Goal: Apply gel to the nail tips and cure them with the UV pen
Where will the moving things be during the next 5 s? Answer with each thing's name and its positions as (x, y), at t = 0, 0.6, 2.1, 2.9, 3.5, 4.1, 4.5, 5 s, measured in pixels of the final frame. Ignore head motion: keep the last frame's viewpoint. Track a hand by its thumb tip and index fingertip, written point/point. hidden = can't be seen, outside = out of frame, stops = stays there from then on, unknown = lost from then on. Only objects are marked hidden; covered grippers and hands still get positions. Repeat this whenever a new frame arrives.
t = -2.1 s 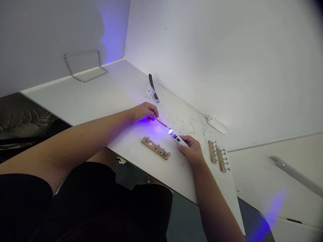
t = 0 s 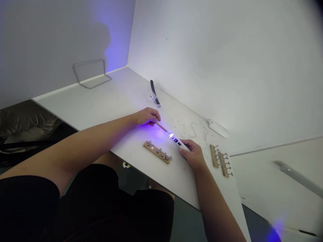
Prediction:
white UV pen: (181, 145) (180, 144) (179, 143) (180, 142) (169, 135) stops
metal stand with nail tip: (169, 132) (169, 133) (169, 133) (170, 130) (172, 128) stops
right hand: (179, 149)/(179, 141) (180, 149)/(180, 141) (180, 148)/(180, 142) (180, 145)/(182, 139) (184, 141)/(188, 135) (170, 126)/(172, 123) stops

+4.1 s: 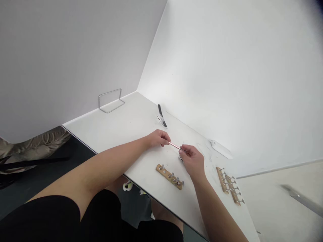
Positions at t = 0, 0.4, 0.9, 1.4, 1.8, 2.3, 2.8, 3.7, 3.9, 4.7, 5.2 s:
metal stand with nail tip: (182, 149) (181, 150) (181, 150) (181, 149) (185, 150) (172, 168) (163, 168) stops
right hand: (180, 151)/(181, 147) (179, 150)/(181, 147) (179, 151)/(182, 147) (180, 151)/(183, 147) (187, 152)/(188, 149) (174, 171)/(170, 160) (169, 171)/(164, 154) (166, 171)/(161, 157) (165, 171)/(161, 159) (174, 176)/(170, 157) (172, 176)/(166, 162)

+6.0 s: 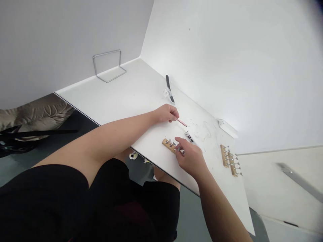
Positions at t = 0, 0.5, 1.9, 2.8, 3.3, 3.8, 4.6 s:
rose-gold stick: (180, 121) (180, 121) (182, 119) (183, 118) (183, 115) (183, 112) (171, 118)
metal stand with nail tip: (175, 147) (176, 146) (197, 124) (196, 123) (196, 124) (196, 126) (199, 129)
left hand: (175, 120)/(177, 118) (175, 120)/(177, 118) (178, 119)/(178, 116) (178, 117)/(179, 115) (179, 115)/(178, 112) (180, 110)/(179, 110) (166, 117)/(167, 118)
right hand: (180, 150)/(175, 139) (180, 150)/(175, 140) (198, 123)/(204, 119) (195, 124)/(200, 120) (196, 125)/(200, 121) (196, 126)/(200, 122) (201, 129)/(203, 124)

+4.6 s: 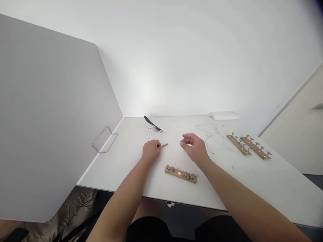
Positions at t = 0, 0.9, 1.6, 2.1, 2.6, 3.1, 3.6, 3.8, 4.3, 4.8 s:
white UV pen: (187, 152) (187, 152) (187, 152) (187, 152) (187, 152) (187, 152) (187, 152) (187, 152) (193, 151) (194, 150)
rose-gold stick: (163, 146) hidden (160, 132) (164, 138) (168, 140) (173, 143) (175, 143) (172, 141) (170, 139) (168, 138)
metal stand with nail tip: (181, 143) (184, 144) (183, 144) (182, 144) (182, 144) (185, 140) (186, 139) (184, 136) (181, 135) (178, 133)
left hand: (158, 147)/(161, 148) (165, 146)/(167, 145) (157, 139)/(160, 134) (162, 137)/(159, 135) (166, 138)/(163, 137) (169, 145)/(167, 143) (170, 146)/(173, 144) (168, 144)/(170, 142) (165, 143)/(168, 141) (165, 141)/(166, 139)
right hand: (181, 142)/(182, 136) (186, 145)/(184, 139) (184, 146)/(183, 140) (182, 145)/(184, 139) (181, 144)/(184, 139) (185, 140)/(188, 136) (185, 140)/(188, 135) (188, 141)/(190, 135) (194, 154)/(192, 146) (193, 149)/(193, 144)

